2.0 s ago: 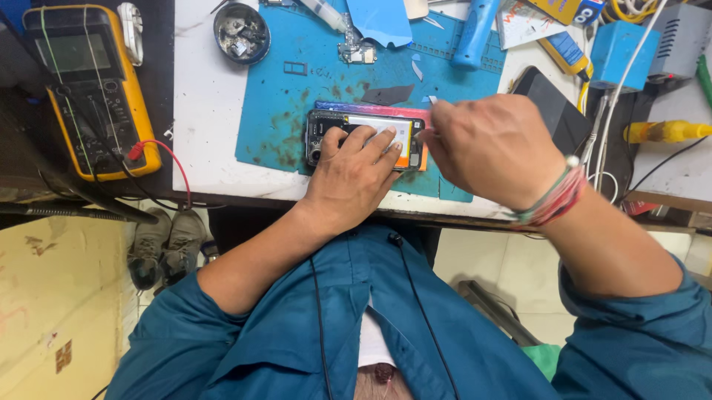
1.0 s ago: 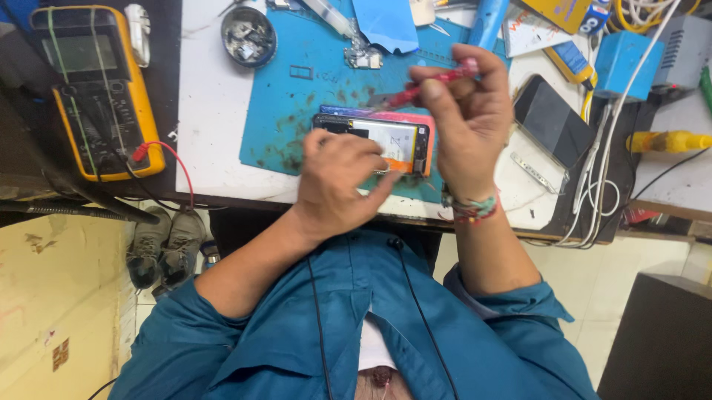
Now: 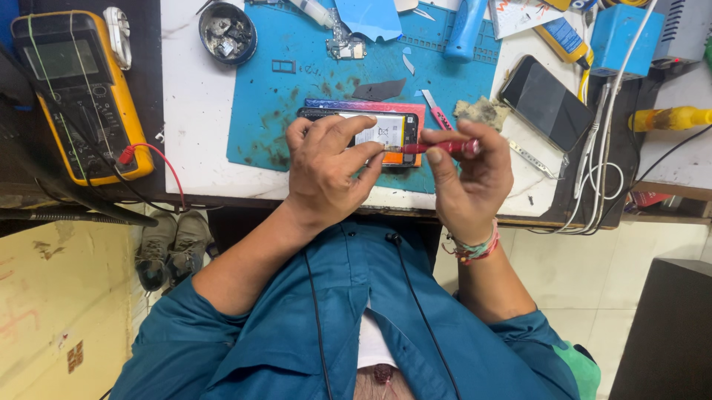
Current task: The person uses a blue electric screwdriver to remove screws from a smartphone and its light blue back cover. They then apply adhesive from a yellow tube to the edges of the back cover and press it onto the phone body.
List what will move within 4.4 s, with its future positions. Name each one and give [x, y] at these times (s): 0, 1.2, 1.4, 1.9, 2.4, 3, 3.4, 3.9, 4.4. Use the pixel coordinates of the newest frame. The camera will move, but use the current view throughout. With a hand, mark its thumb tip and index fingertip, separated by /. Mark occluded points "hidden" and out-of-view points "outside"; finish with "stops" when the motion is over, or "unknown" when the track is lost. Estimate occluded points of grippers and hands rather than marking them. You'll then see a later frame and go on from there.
small red screwdriver: [434, 148] [439, 145] [436, 143] [426, 144] [424, 141] [423, 141] [512, 106] [509, 118] [506, 128]
blue electric screwdriver: [466, 27] [466, 27] [466, 27] [466, 27] [466, 27] [466, 27] [466, 27] [482, 91] [441, 196]
green rubber band: hidden hidden hidden hidden hidden hidden hidden [456, 40] [427, 153]
left hand: [380, 157]/[379, 148] [385, 172]/[381, 148] [385, 171]/[382, 147] [384, 170]/[381, 146] [383, 169]/[380, 145] [384, 168]/[382, 142] [380, 175]/[375, 115] [379, 175]/[359, 120] [384, 166]/[378, 121]
right hand: [432, 152]/[462, 123] [443, 146]/[458, 120] [437, 143]/[454, 119] [421, 151]/[441, 146] [430, 153]/[436, 140] [428, 130]/[457, 144] [493, 82]/[515, 77] [495, 106]/[482, 74] [420, 208]/[436, 178]

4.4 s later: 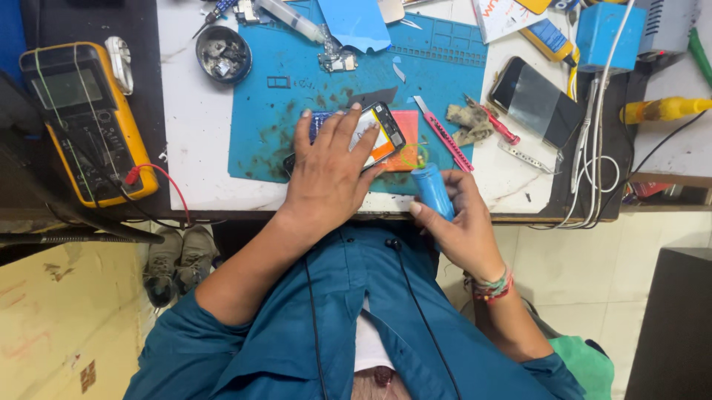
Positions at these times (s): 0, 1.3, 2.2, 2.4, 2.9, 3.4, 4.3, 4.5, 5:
blue electric screwdriver: [434, 193] [420, 175] [438, 200] [440, 205] [435, 203] [426, 193] [414, 180] [430, 171] [461, 154]
green rubber band: [421, 153] [414, 152] [415, 144] [415, 141] [413, 141] [410, 142] [401, 141] [405, 130] [432, 103]
left hand: [379, 168]/[371, 124] [381, 167]/[389, 127] [382, 169]/[390, 130] [384, 169]/[390, 130] [383, 170]/[389, 131] [383, 168]/[390, 131] [352, 194]/[315, 126] [334, 190]/[317, 122] [327, 175]/[346, 129]
right hand: [415, 207]/[431, 177] [415, 189]/[438, 168] [436, 213]/[459, 194] [436, 218]/[460, 199] [432, 214]/[455, 196] [426, 205]/[448, 186] [415, 193]/[434, 169] [437, 186]/[451, 159] [468, 168]/[491, 145]

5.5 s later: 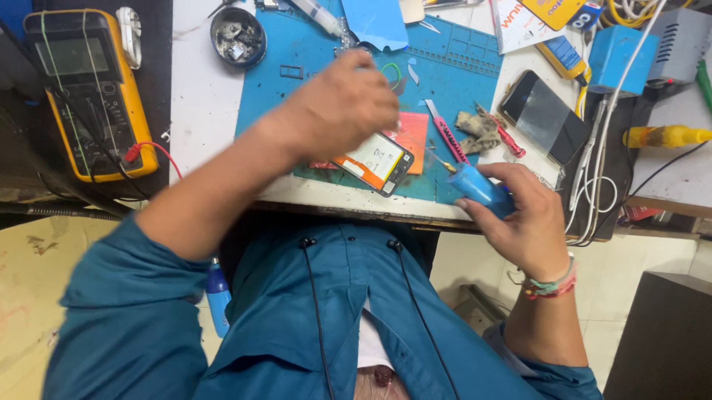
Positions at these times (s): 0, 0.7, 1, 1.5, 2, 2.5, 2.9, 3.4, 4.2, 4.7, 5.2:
blue electric screwdriver: [481, 190] [472, 215] [468, 218] [453, 199] [440, 189] [424, 176] [415, 167] [416, 166] [415, 161] [408, 158] [403, 155]
left hand: [387, 128]/[391, 123] [397, 198]/[398, 157] [395, 200]/[398, 158] [394, 201]/[397, 159] [393, 202]/[395, 160] [389, 201]/[393, 161] [387, 201]/[388, 164] stops
right hand: [462, 202]/[480, 171] [457, 221]/[479, 199] [455, 218]/[477, 198] [444, 205]/[460, 182] [432, 198]/[446, 171] [416, 185]/[429, 157] [409, 178]/[419, 150] [403, 177]/[419, 149] [407, 174]/[418, 145] [401, 170]/[411, 142] [396, 167]/[405, 138]

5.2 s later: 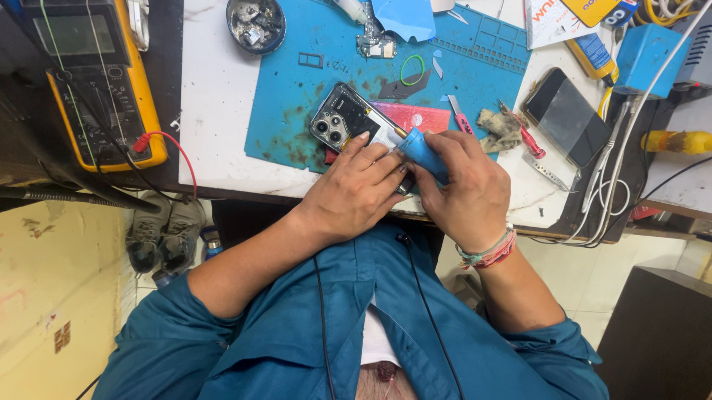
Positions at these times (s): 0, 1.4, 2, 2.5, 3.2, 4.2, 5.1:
opened smartphone with exposed battery: [369, 138] [370, 137] [372, 137] [375, 137] [378, 135] [402, 115] [402, 115]
blue electric screwdriver: [424, 156] [418, 151] [417, 149] [415, 151] [448, 163] [415, 215] [423, 224]
left hand: [400, 200]/[403, 166] [402, 200]/[403, 166] [401, 200]/[403, 168] [371, 177]/[352, 133] [346, 165]/[348, 54] [369, 185]/[356, 120] unknown
right hand: [415, 167]/[428, 139] [412, 164]/[422, 133] [412, 165]/[421, 132] [406, 168]/[418, 135] [433, 172]/[451, 145] [400, 222]/[418, 198] [408, 232]/[426, 207]

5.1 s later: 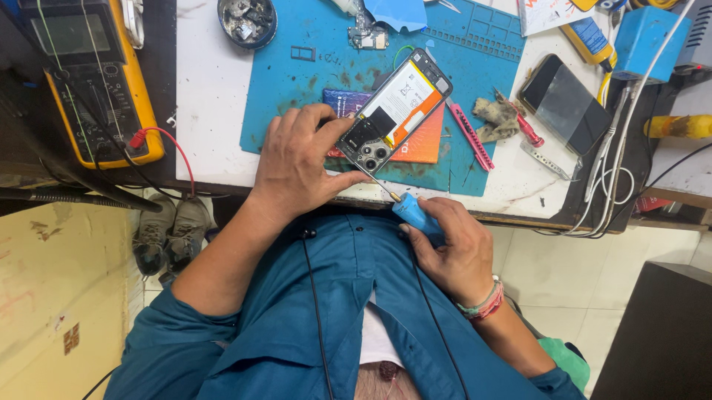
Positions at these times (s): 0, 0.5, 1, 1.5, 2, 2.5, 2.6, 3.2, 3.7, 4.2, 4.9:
blue electric screwdriver: [419, 219] [424, 226] [433, 229] [437, 229] [440, 231] [459, 220] [459, 217] [475, 196] [492, 182] [493, 207] [430, 166]
right hand: [405, 227]/[422, 201] [410, 233]/[428, 208] [420, 238]/[436, 212] [422, 238]/[439, 213] [427, 241]/[442, 214] [444, 226]/[463, 204] [446, 222]/[465, 201] [462, 199]/[484, 181] [476, 184]/[499, 166] [475, 206]/[502, 189] [418, 179]/[429, 149]

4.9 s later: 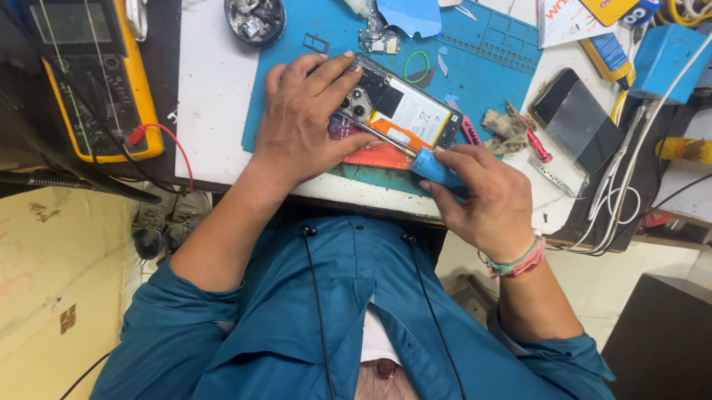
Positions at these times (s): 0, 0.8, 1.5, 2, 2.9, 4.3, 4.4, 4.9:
blue electric screwdriver: [439, 172] [464, 179] [480, 187] [480, 186] [478, 188] [477, 193] stops
right hand: [427, 185]/[439, 155] [451, 193]/[463, 163] [466, 199]/[478, 172] [467, 200]/[480, 171] [460, 199]/[479, 173] [461, 205]/[480, 177] [461, 204]/[480, 176] [467, 206]/[484, 179]

